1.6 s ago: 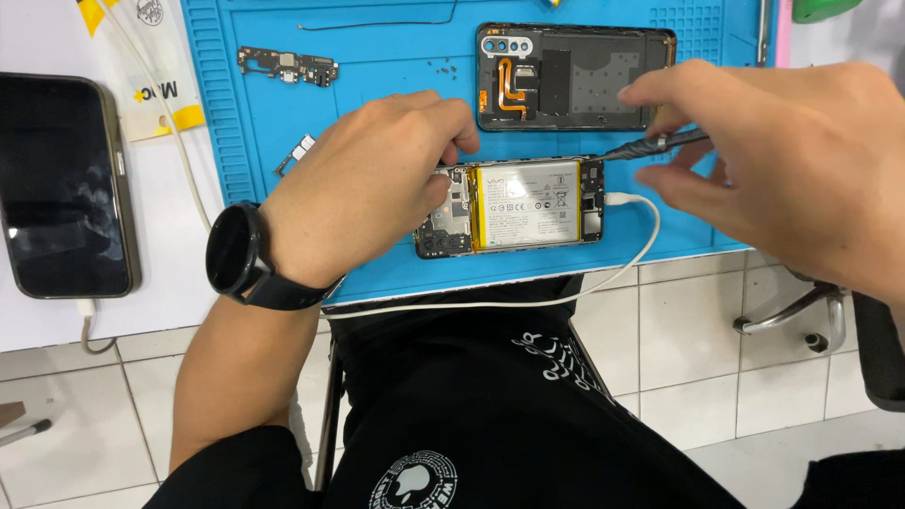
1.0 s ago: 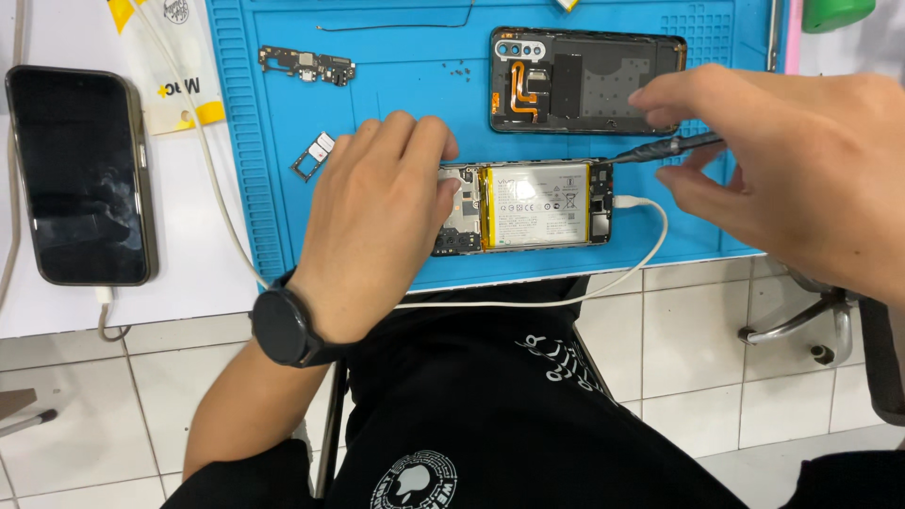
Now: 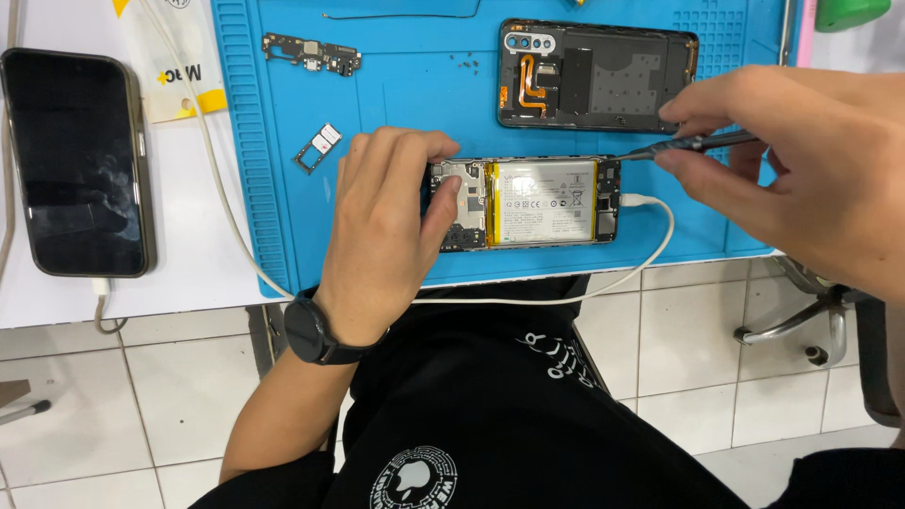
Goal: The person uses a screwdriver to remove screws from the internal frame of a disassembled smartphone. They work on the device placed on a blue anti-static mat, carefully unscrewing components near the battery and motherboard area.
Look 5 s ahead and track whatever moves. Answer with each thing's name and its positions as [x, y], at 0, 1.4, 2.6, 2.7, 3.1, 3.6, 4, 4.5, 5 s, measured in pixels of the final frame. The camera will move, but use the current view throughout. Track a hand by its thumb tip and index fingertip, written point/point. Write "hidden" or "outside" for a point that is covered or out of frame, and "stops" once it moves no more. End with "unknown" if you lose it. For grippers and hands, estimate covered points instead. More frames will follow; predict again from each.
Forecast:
dark metal precision screwdriver: [704, 141] [560, 150] [549, 139] [540, 146] [541, 141] [642, 142] [738, 181] [734, 169] [725, 160]
left hand: [449, 173]/[451, 152] [413, 192]/[482, 153] [448, 182]/[475, 144] [448, 183]/[475, 145] [441, 184]/[472, 146] [441, 184]/[474, 142] stops
right hand: [673, 158]/[675, 112] [543, 163]/[526, 140] [502, 169]/[631, 135] [549, 161]/[536, 142] [514, 166]/[609, 144] [616, 160]/[632, 128] [719, 175]/[749, 166] [707, 172]/[727, 163] [699, 162]/[713, 160]

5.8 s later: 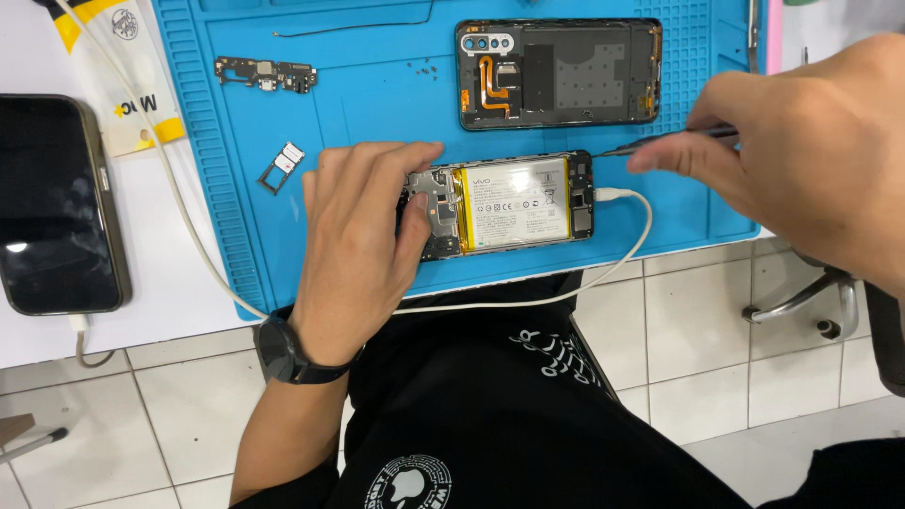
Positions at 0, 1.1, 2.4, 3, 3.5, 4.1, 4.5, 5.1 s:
right hand: [631, 166]/[714, 137] [635, 168]/[654, 111] [652, 150]/[669, 125] [660, 150]/[673, 126] [672, 155]/[664, 123] [670, 151]/[673, 122] [671, 149]/[673, 116] [667, 155]/[673, 122]

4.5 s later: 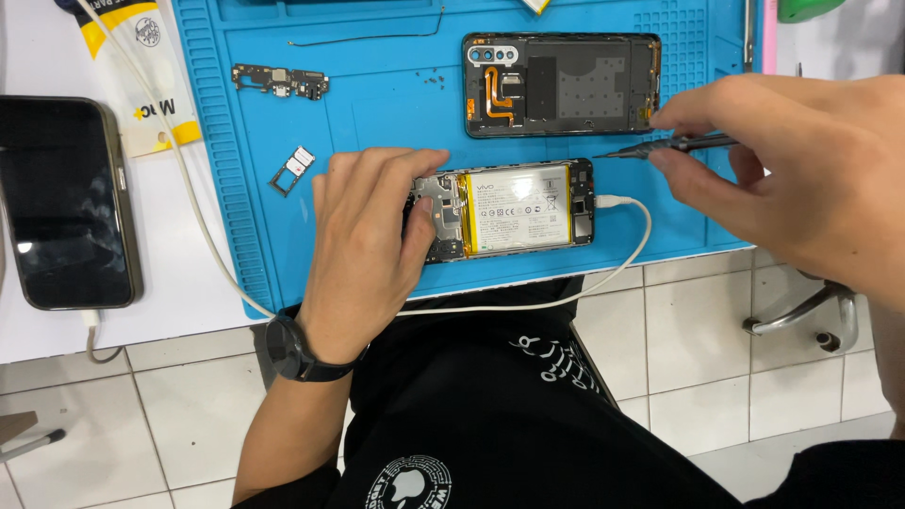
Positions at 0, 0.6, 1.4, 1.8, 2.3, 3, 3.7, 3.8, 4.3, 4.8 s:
dark metal precision screwdriver: [684, 143] [685, 152] [691, 87] [709, 123] [716, 213] [719, 259] [714, 227] [701, 189] [676, 161] [652, 150]
left hand: [416, 199]/[441, 160] [416, 199]/[443, 157] [419, 198]/[440, 158] [450, 194]/[457, 157] [570, 207]/[564, 215] [588, 252]/[550, 241] [606, 237]/[578, 178] [579, 219]/[591, 164] [542, 197]/[591, 161] [550, 213]/[560, 169]
right hand: [665, 156]/[667, 125] [661, 162]/[667, 131] [668, 83]/[680, 75] [684, 129]/[706, 91] [696, 215]/[726, 187] [709, 274]/[718, 252] [689, 247]/[691, 239] [676, 206]/[691, 158] [651, 154]/[659, 149] [633, 181]/[641, 129]

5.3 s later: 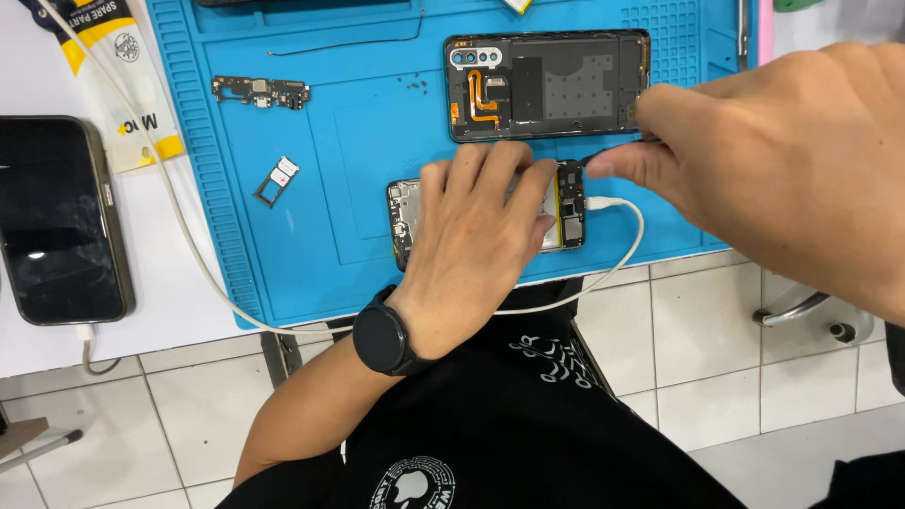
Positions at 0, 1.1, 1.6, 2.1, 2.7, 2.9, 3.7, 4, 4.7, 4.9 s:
dark metal precision screwdriver: [645, 143] [645, 144] [638, 145] [668, 153] [673, 154] [671, 155] [674, 160] [679, 158] [685, 164] [706, 169]
left hand: [541, 218]/[545, 174] [542, 216]/[548, 169] [540, 214]/[549, 172] [540, 217]/[558, 162] [540, 200]/[590, 160] [537, 201]/[589, 160] [539, 196]/[588, 162] [538, 200]/[591, 159] [542, 147]/[570, 167] [546, 154]/[578, 166]
right hand: [596, 155]/[728, 155] [603, 164]/[684, 147] [611, 184]/[635, 138] [633, 168]/[670, 153] [631, 160]/[664, 153] [644, 168]/[644, 136] [639, 193]/[655, 138] [639, 188]/[661, 135] [664, 161]/[675, 169] [682, 173]/[698, 164]

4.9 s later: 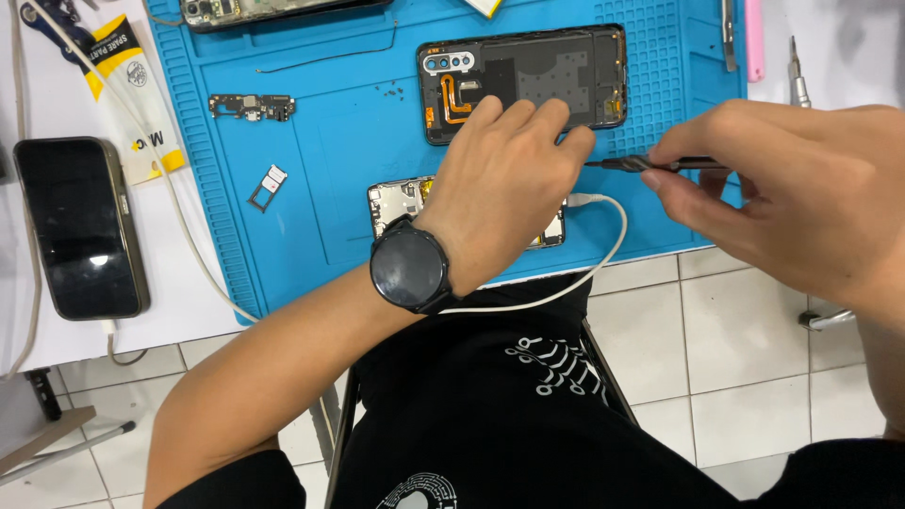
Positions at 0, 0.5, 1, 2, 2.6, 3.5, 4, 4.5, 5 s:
dark metal precision screwdriver: [673, 164] [712, 166] [712, 169] [697, 165] [640, 158] [617, 189] [612, 221] [587, 243] [551, 241]
left hand: [523, 154]/[553, 166] [556, 145]/[548, 177] [575, 153]/[555, 185] [492, 137]/[486, 167] [447, 164]/[445, 182] [493, 206]/[480, 186] [453, 230]/[441, 236] [447, 252]/[423, 256] [435, 257]/[409, 261]
right hand: [651, 168]/[664, 159] [701, 178]/[711, 151] [701, 174]/[712, 155] [689, 172]/[702, 149] [629, 155]/[639, 149] [595, 187]/[624, 169] [592, 235]/[621, 205] [570, 259]/[604, 233] [536, 252]/[560, 239]

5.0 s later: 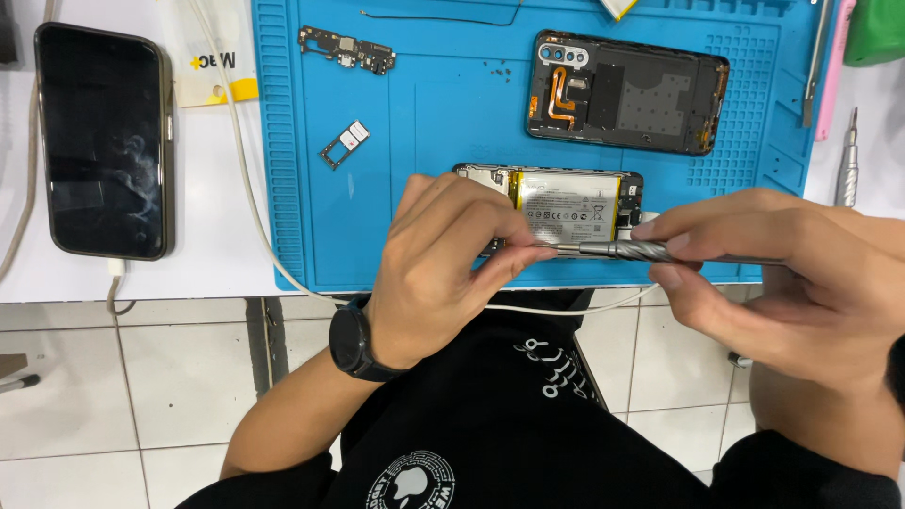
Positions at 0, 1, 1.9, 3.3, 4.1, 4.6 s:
dark metal precision screwdriver: [673, 253] [570, 152] [535, 155] [771, 189] [798, 215] [752, 241]
left hand: [551, 249]/[516, 248] [451, 200]/[448, 188] [449, 201]/[453, 191] [468, 182]/[475, 188] [649, 253]/[645, 208] [753, 246]/[751, 226]
right hand: [650, 261]/[687, 253] [557, 149]/[563, 154] [531, 148]/[532, 155] [760, 191]/[773, 188] [820, 207]/[822, 198] [799, 222]/[753, 232]

